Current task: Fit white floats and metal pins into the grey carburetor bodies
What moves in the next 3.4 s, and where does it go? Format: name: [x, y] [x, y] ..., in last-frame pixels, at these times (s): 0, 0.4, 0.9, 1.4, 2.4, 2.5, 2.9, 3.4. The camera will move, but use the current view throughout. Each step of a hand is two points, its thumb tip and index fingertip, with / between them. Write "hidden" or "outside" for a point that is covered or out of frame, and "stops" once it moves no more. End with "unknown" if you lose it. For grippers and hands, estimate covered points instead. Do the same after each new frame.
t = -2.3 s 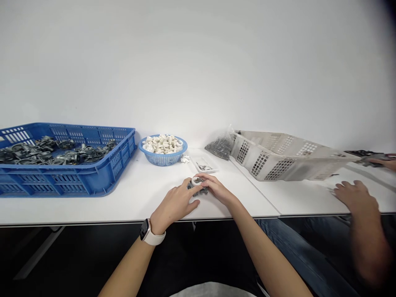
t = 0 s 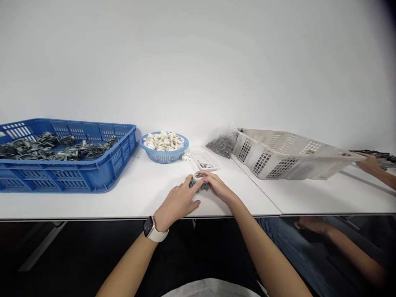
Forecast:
left hand: [197, 200]/[205, 179] [197, 200]/[204, 179] [196, 199]/[204, 179] [196, 200]/[204, 179] [197, 199]/[205, 179] [197, 199]/[205, 179] [200, 199]/[206, 187] [200, 199]/[206, 188]

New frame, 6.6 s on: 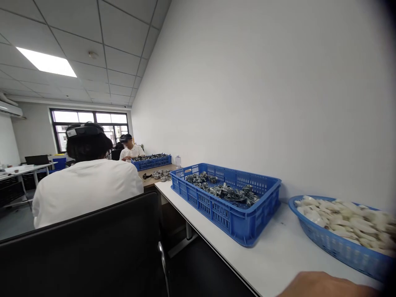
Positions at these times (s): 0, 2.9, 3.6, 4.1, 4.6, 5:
grey carburetor body without float: hidden hidden [255, 170] hidden hidden outside

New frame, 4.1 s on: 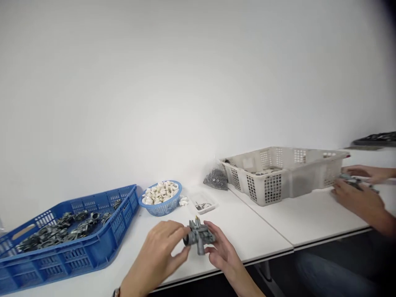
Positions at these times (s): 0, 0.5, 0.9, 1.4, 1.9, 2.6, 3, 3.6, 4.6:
grey carburetor body without float: [199, 236] [193, 235] [191, 237] [190, 240] [185, 244] [187, 245] stops
left hand: [186, 245]/[192, 235] [180, 243]/[187, 235] [179, 245]/[185, 234] [178, 252]/[185, 235] [182, 252]/[182, 237] [185, 252]/[185, 232] [187, 251]/[184, 238] [188, 251]/[184, 242] [187, 254]/[184, 241]
right hand: [211, 253]/[203, 228] [192, 252]/[191, 232] [190, 255]/[192, 233] [191, 256]/[189, 233] [193, 244]/[191, 223] [195, 232]/[193, 232] [194, 233]/[194, 235] [193, 238]/[193, 241] [193, 235]/[194, 242]

